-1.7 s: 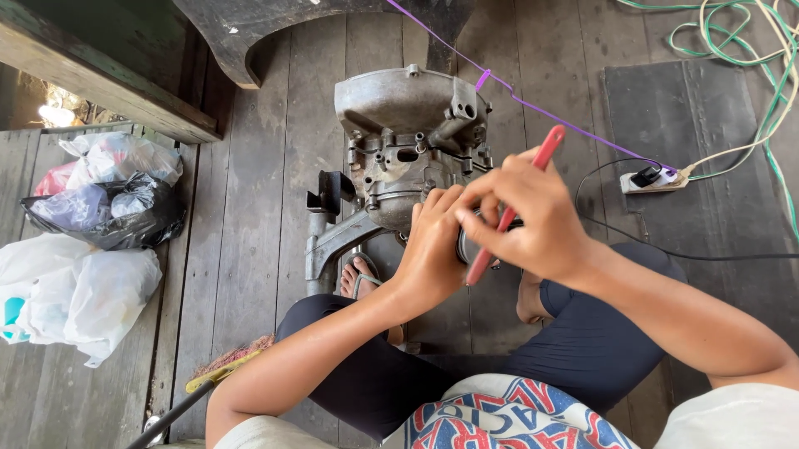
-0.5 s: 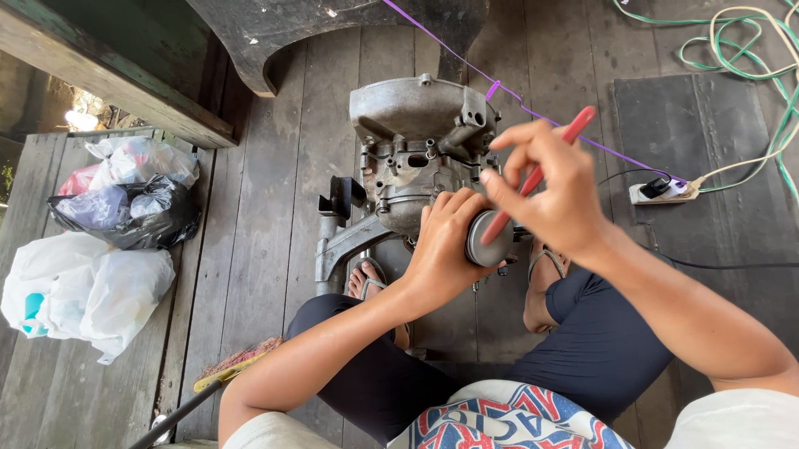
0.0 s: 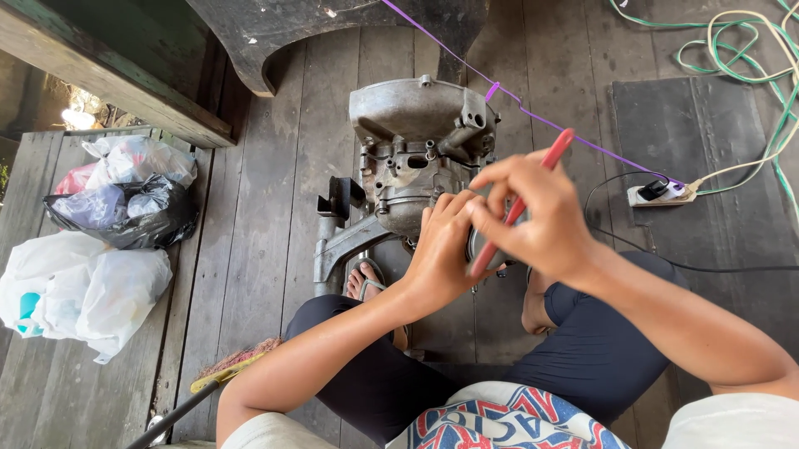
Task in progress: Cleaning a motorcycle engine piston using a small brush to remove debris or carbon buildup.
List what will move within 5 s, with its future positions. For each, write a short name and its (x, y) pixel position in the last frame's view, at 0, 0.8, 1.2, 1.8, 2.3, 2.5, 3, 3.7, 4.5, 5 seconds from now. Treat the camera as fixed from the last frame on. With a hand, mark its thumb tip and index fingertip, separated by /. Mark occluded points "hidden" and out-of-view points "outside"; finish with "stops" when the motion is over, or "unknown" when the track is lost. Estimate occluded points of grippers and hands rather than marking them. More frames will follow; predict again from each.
small red-handled wire brush: (519, 206) (528, 190) (528, 191) (519, 208) (526, 191) (533, 183) (521, 207) (541, 172) stops
right hand: (474, 198)/(474, 189) (482, 186)/(487, 173) (484, 186)/(488, 166) (468, 210)/(472, 191) (480, 189)/(486, 176) (487, 180)/(491, 165) (470, 211)/(471, 195) (494, 167)/(499, 153) stops

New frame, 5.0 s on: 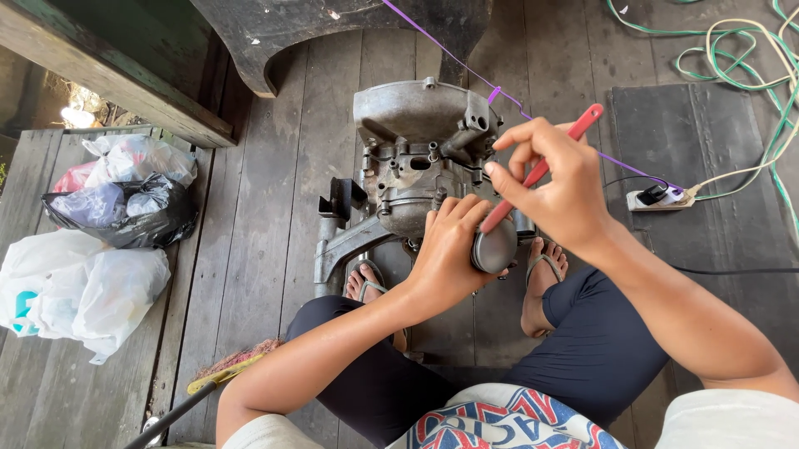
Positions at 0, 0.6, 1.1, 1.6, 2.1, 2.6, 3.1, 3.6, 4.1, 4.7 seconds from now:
small red-handled wire brush: (541, 168) (525, 204) (524, 202) (531, 188) (541, 173) (538, 168) (535, 174) (532, 193) (525, 204) (531, 189)
right hand: (494, 163)/(499, 151) (475, 202)/(478, 193) (476, 203)/(478, 192) (486, 186)/(490, 178) (498, 169)/(500, 161) (496, 160)/(500, 156) (493, 168)/(494, 166) (488, 187)/(489, 185) (474, 201)/(481, 200) (483, 189)/(489, 181)

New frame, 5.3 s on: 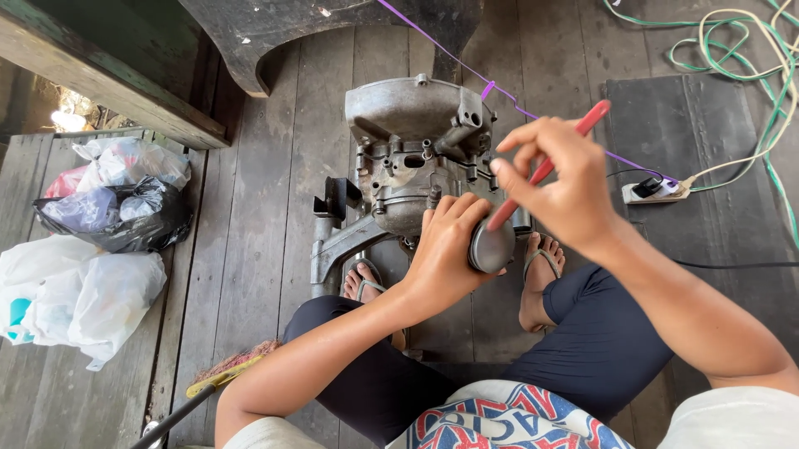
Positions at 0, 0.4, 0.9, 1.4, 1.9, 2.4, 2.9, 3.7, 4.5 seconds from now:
small red-handled wire brush: (547, 166) (550, 163) (544, 171) (534, 183) (526, 205) (520, 210) (526, 198) (526, 206) (529, 208)
left hand: (499, 276)/(490, 222) (500, 278)/(491, 222) (499, 277)/(491, 224) (500, 277)/(494, 222) (500, 275)/(490, 224) (501, 273)/(491, 228) (497, 273)/(486, 223) (495, 269)/(488, 219) (483, 258)/(494, 212)
right hand: (500, 161)/(504, 153) (502, 158)/(507, 151) (498, 165)/(502, 161) (484, 178)/(490, 173) (474, 202)/(478, 199) (466, 211)/(470, 208) (476, 197)/(482, 195) (469, 206)/(479, 207) (472, 211)/(481, 210)

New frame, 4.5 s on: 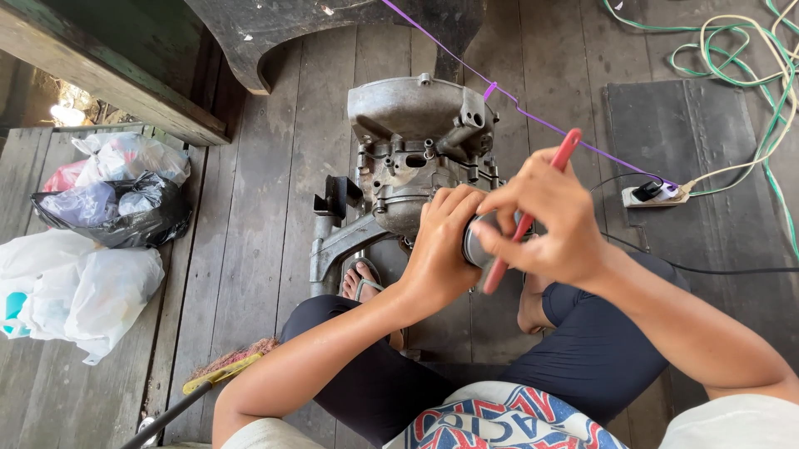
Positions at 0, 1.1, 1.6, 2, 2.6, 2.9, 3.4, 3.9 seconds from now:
small red-handled wire brush: (531, 211) (569, 160) (576, 162) (591, 157) (555, 200) (578, 163) (556, 188) (538, 205)
round grey metal piston: (487, 241) (482, 229) stops
left hand: (483, 261)/(495, 214) (521, 257)/(499, 199) (517, 250)/(492, 193) (516, 255)/(492, 192) (496, 255)/(494, 192) (518, 259)/(496, 196) (505, 255)/(496, 197) (488, 255)/(493, 198)
right hand: (473, 214)/(482, 213) (518, 147)/(529, 151) (521, 147)/(535, 149) (541, 146)/(557, 140) (507, 208)/(517, 205) (531, 153)/(547, 154) (507, 176)/(518, 184) (488, 197)/(495, 212)

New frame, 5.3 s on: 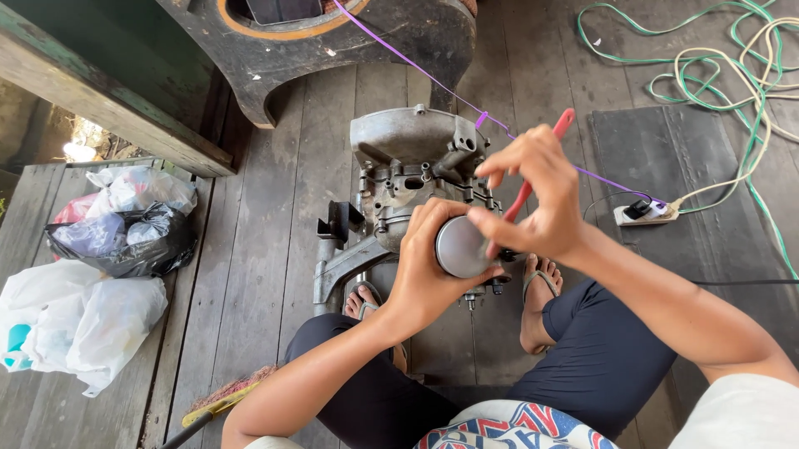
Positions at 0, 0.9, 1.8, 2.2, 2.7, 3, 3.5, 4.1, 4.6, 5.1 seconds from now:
small red-handled wire brush: (528, 185) (549, 173) (544, 177) (534, 182) (516, 213) (539, 178) (533, 201) (523, 211) (532, 194) (544, 177)
left hand: (496, 269)/(475, 218) (506, 277)/(483, 225) (507, 287)/(485, 231) (505, 287)/(484, 233) (483, 271)/(471, 223) (502, 278)/(480, 222) (499, 274)/(478, 221) (485, 269)/(476, 220) (499, 274)/(478, 223) (502, 276)/(483, 221)
right hand: (466, 210)/(478, 173) (481, 190)/(501, 160) (473, 197)/(490, 173) (473, 202)/(482, 180) (456, 236)/(463, 224) (479, 195)/(488, 183) (469, 224)/(479, 215) (462, 235)/(469, 227) (473, 213)/(480, 207) (486, 187)/(494, 180)

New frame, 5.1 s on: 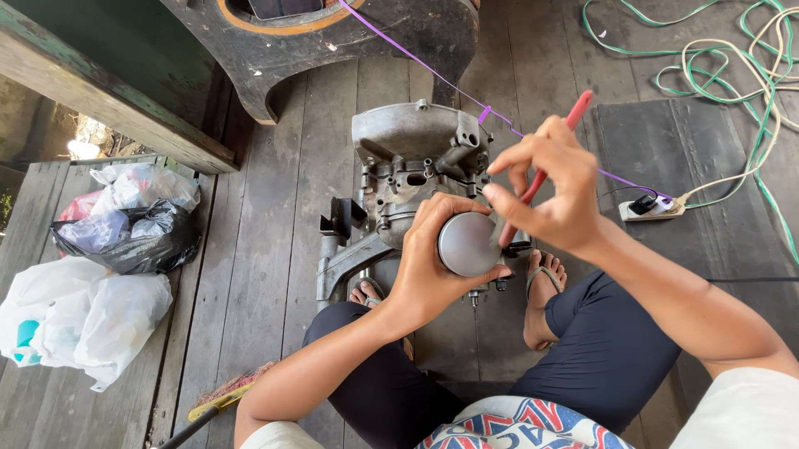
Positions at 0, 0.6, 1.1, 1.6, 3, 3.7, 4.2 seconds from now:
small red-handled wire brush: (544, 171) (534, 198) (524, 213) (531, 203) (538, 167) (509, 210) (510, 207)
left hand: (503, 269)/(484, 215) (488, 265)/(478, 214) (487, 262)/(482, 210) (480, 262)/(477, 210) (496, 275)/(482, 216) (480, 273)/(475, 219) (482, 273)/(473, 213)
right hand: (486, 181)/(494, 174) (469, 219)/(481, 213) (464, 237)/(470, 234) (469, 227)/(478, 222) (484, 188)/(489, 171) (459, 238)/(459, 223) (461, 230)/(457, 216)

